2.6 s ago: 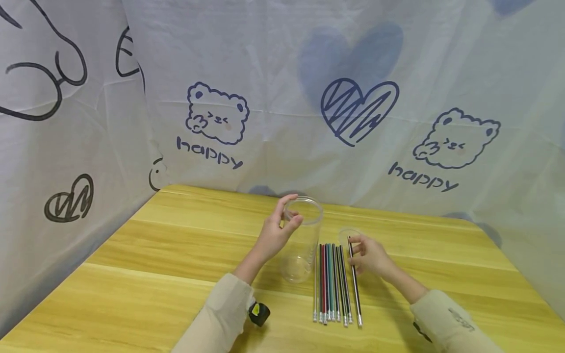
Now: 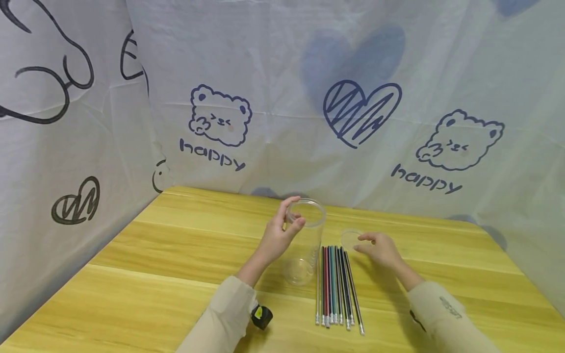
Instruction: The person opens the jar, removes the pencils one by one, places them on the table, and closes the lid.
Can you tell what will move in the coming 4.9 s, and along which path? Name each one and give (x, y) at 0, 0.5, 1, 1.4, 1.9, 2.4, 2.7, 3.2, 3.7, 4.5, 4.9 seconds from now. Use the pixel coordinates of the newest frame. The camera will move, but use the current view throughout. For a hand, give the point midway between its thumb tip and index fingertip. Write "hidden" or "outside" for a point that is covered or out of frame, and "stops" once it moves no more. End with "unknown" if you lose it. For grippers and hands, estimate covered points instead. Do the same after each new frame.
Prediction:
translucent round jar lid: (355, 240) (355, 241) (354, 241) (352, 242) (356, 244) (361, 245) (363, 240) (368, 230) (371, 220) (366, 207) (355, 205)
left hand: (301, 205) (301, 205) (300, 204) (300, 205) (301, 207) (306, 219) (304, 218) (306, 226) (306, 230) (310, 229) (313, 229)
right hand: (350, 239) (350, 241) (352, 244) (356, 248) (355, 255) (356, 249) (360, 235) (362, 224) (363, 213) (355, 203) (343, 201)

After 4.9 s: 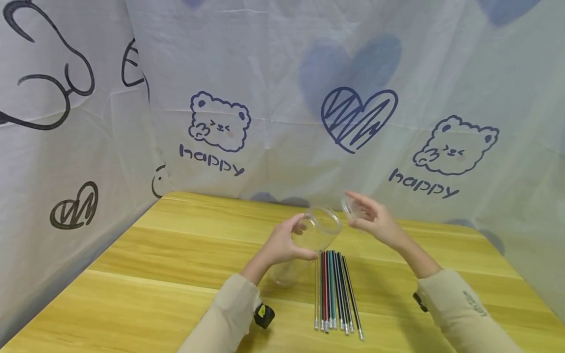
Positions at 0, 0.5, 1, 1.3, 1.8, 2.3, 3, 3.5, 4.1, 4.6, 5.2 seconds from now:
translucent round jar lid: (353, 209) (337, 215) (330, 217) (330, 218) stops
right hand: (341, 205) (325, 209) (317, 212) (316, 213) (315, 214) (314, 202) (320, 217) (318, 213) (317, 204) (323, 221) (319, 215)

